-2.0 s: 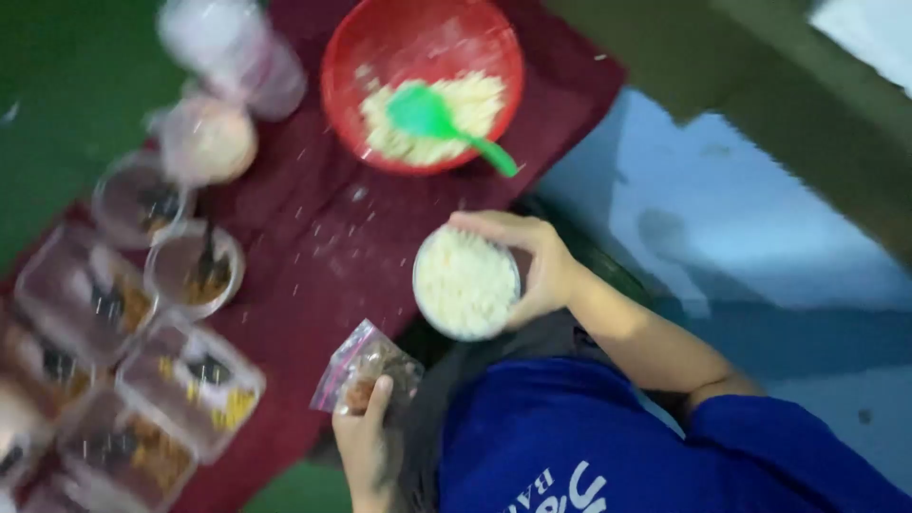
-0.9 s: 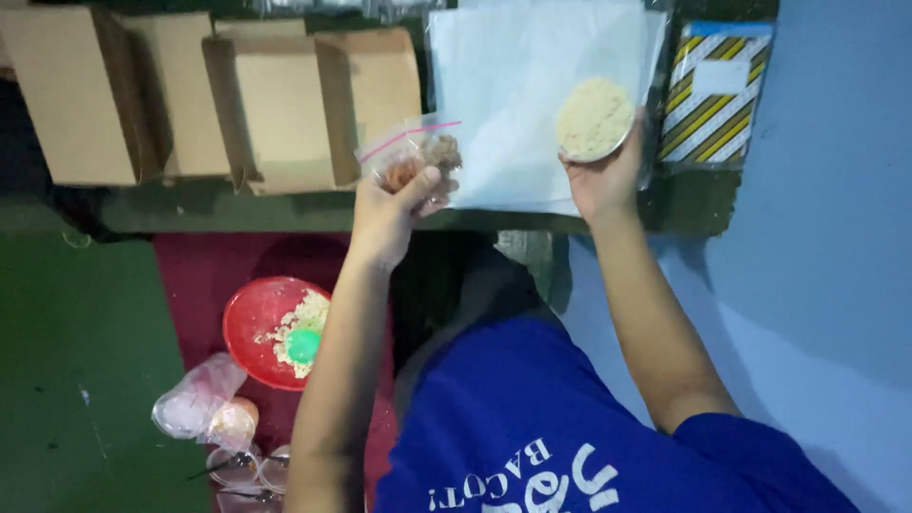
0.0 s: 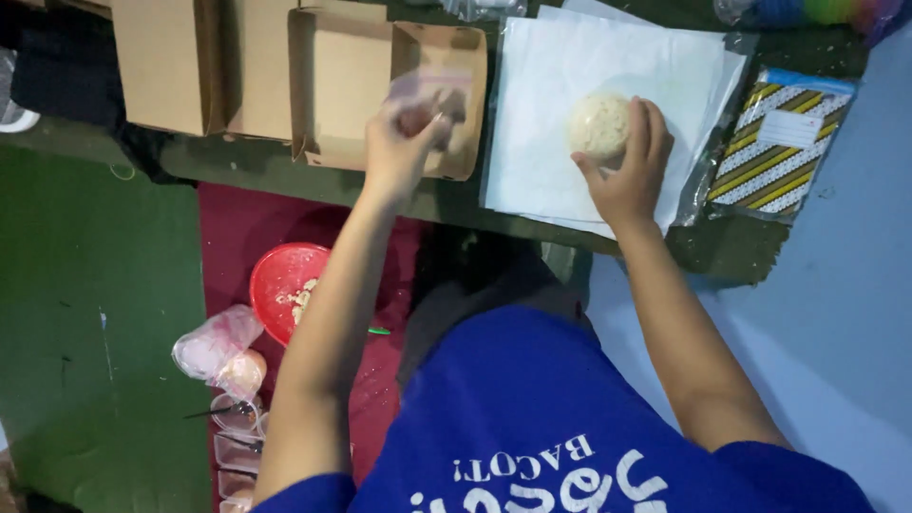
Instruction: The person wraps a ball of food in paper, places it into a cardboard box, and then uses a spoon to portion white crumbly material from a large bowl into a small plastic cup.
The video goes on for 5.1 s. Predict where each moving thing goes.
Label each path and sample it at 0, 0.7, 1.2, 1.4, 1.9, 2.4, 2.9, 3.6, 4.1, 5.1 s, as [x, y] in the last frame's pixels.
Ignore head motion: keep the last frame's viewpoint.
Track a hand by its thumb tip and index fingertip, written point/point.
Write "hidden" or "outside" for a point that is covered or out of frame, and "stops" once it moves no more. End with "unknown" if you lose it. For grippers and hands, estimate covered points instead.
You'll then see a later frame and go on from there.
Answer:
small zip bags of brown condiments: [428, 107] [435, 78] [441, 94] stops
left hand: [447, 124]/[440, 110] [456, 141]/[451, 86] [496, 190]/[499, 168] [548, 229]/[558, 197] [584, 178]/[583, 107] [593, 177]/[596, 99] [593, 174]/[597, 101] [594, 173]/[595, 99] [592, 173]/[597, 99] [574, 193]/[552, 111]
right hand: [575, 151]/[634, 103] [571, 210]/[611, 178] [578, 221]/[608, 187] [604, 221]/[633, 185] [598, 180]/[653, 133] [568, 178]/[607, 118] stops

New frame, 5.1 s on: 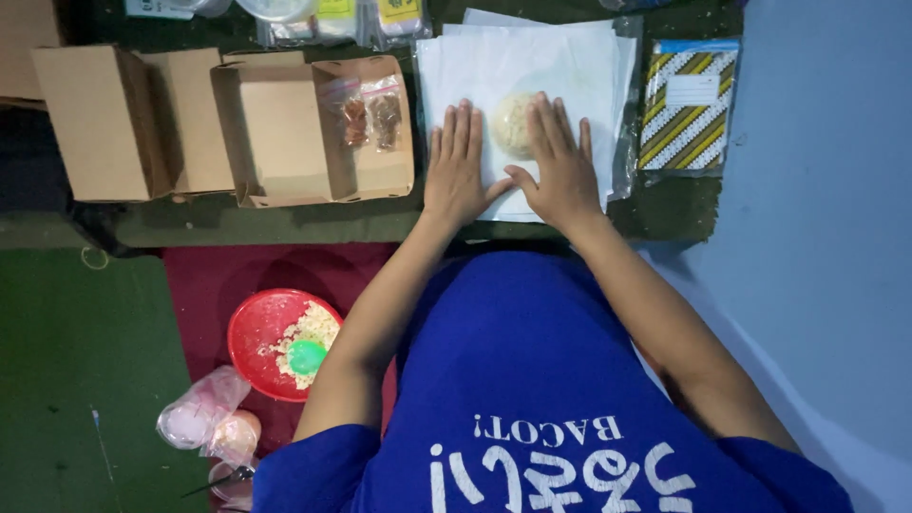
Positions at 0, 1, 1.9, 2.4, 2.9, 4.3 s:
left hand: [515, 184]/[477, 112] [510, 179]/[483, 112] [511, 184]/[482, 115] [516, 181]/[482, 116] [513, 179]/[482, 115] [523, 171]/[487, 90]
right hand: [502, 167]/[528, 107] [499, 174]/[522, 113] [503, 169]/[524, 113] [504, 167]/[527, 110] [504, 168]/[524, 114] [537, 122]/[548, 100]

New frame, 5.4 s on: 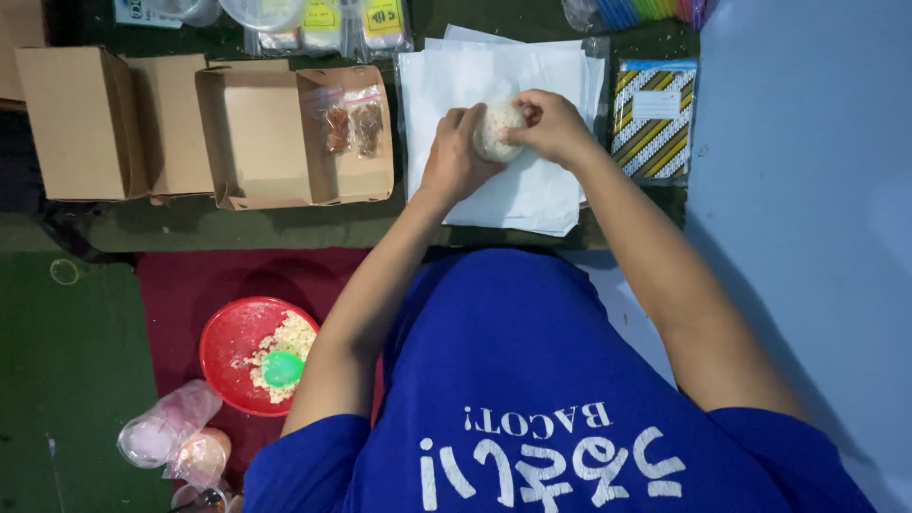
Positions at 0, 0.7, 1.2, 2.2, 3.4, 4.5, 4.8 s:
clear plastic cup: [499, 131] [498, 130] [501, 128] [500, 127] [682, 118] stops
white wrapping paper sheet: [500, 137] [500, 137] [500, 137] [500, 137] [502, 143] [498, 109] [503, 111]
left hand: [504, 166]/[481, 106] [500, 166]/[479, 108] [505, 164]/[480, 104] [503, 168]/[479, 104] [459, 201]/[459, 197] [452, 117]/[449, 124] [456, 93]/[451, 84]
right hand: [501, 138]/[508, 110] [497, 137]/[506, 104] [502, 134]/[511, 100] [501, 133]/[511, 95] [531, 213]/[553, 177] [543, 147]/[541, 125] [507, 176]/[497, 140]

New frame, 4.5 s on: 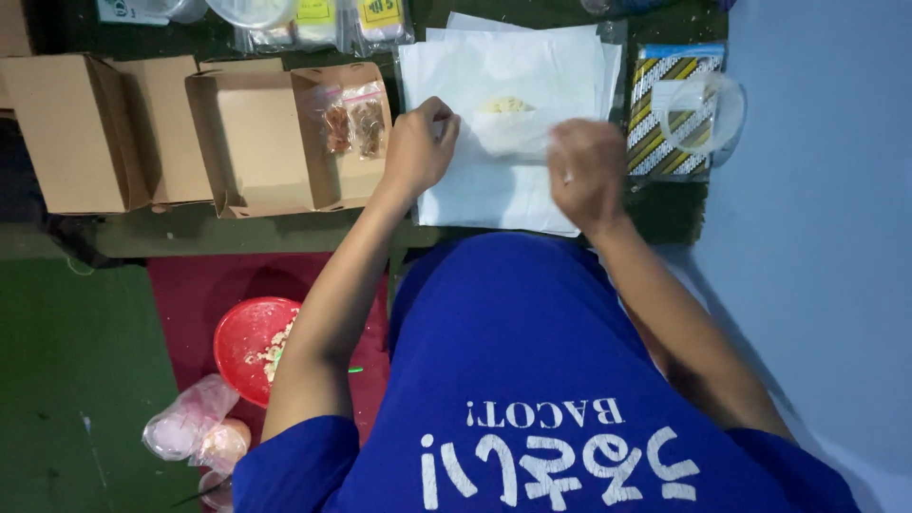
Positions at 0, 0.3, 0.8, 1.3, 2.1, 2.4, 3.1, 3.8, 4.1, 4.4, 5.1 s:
white wrapping paper sheet: [504, 103] [510, 101] [515, 101] [508, 106] [498, 128] [504, 123] [520, 120] [516, 105] [516, 121] [526, 126] [516, 101]
left hand: [455, 115]/[451, 122] [459, 87]/[454, 77] [467, 63]/[472, 39] [465, 93]/[468, 104] [470, 130]/[477, 129] [475, 135]/[475, 135] [509, 139]/[494, 109] [526, 130]/[477, 91] [545, 159]/[486, 101] [501, 96]/[459, 48] [499, 114]/[471, 59]
right hand: [552, 147]/[550, 125] [514, 174]/[504, 138] [514, 173]/[507, 139] [545, 83]/[531, 71] [518, 167]/[507, 115] [528, 142]/[513, 130] [542, 147]/[562, 130] [514, 123]/[511, 103] [517, 131]/[516, 119] [533, 145]/[519, 125] [520, 117]/[518, 97]

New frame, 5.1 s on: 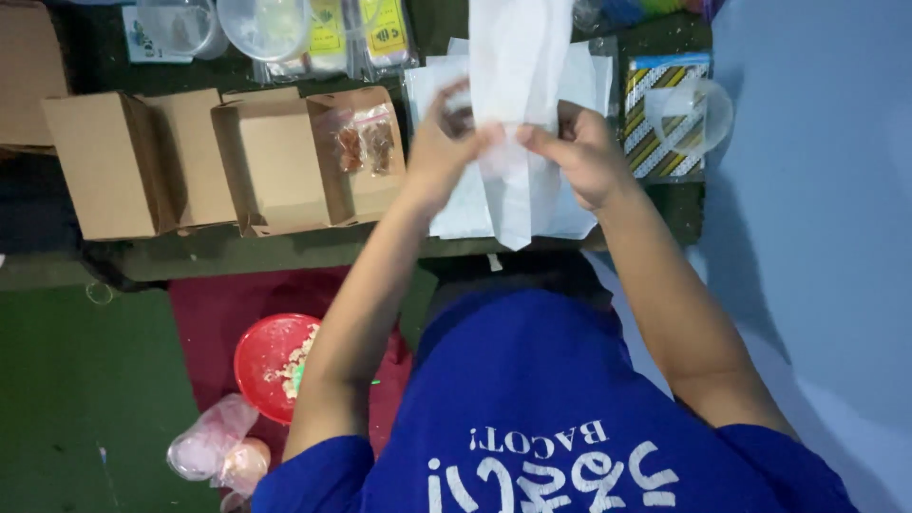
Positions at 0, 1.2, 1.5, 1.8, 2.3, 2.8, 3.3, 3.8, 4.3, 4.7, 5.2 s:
white wrapping paper sheet: [516, 117] [491, 174] [503, 176] [503, 167] [523, 131] [522, 114] [522, 124] [495, 175] [495, 177] [504, 201] [519, 144]
left hand: [501, 129]/[472, 82] [493, 75]/[480, 57] [499, 103]/[474, 29] [463, 41]/[436, 22] [532, 176]/[509, 153] [523, 213]/[501, 177] [497, 223]/[490, 192] [451, 67]/[460, 68] [441, 81]/[420, 63] [526, 147]/[469, 134] [462, 50]/[456, 47]
right hand: [520, 131]/[518, 114] [497, 194]/[493, 177] [507, 196]/[500, 178] [512, 190]/[506, 171] [524, 132]/[527, 129] [523, 128]/[527, 113] [521, 143]/[529, 121] [504, 200]/[521, 139] [500, 199]/[516, 146] [499, 214]/[508, 149] [533, 163]/[539, 124]

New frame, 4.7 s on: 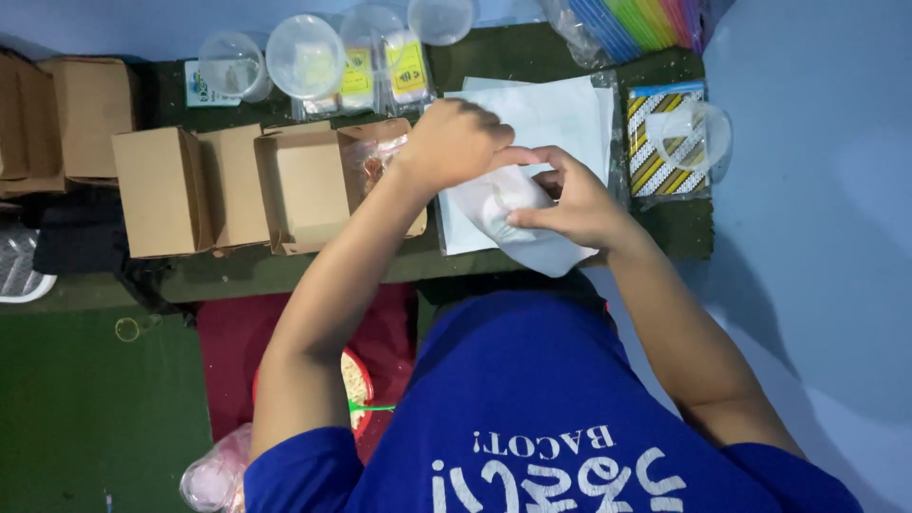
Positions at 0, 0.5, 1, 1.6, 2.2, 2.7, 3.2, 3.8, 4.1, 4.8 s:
white wrapping paper sheet: [516, 211] [529, 160] [514, 151] [529, 139] [522, 133] [533, 128] [520, 136] [506, 130] [515, 126] [531, 107]
left hand: [536, 159]/[483, 152] [477, 72]/[471, 73] [522, 181]/[494, 148] [526, 221]/[506, 189] [507, 174]/[490, 134] [544, 166]/[525, 148] [525, 170]/[514, 158] [515, 157]/[505, 145] [537, 159]/[497, 119] [498, 151]/[494, 149]
right hand: [512, 221]/[519, 164] [542, 176]/[547, 143] [513, 160]/[530, 136] [518, 143]/[538, 125] [510, 157]/[530, 128] [529, 120]/[548, 105] [590, 27]/[590, 17] [555, 102]/[554, 69] [516, 138]/[519, 133] [530, 113]/[534, 105]

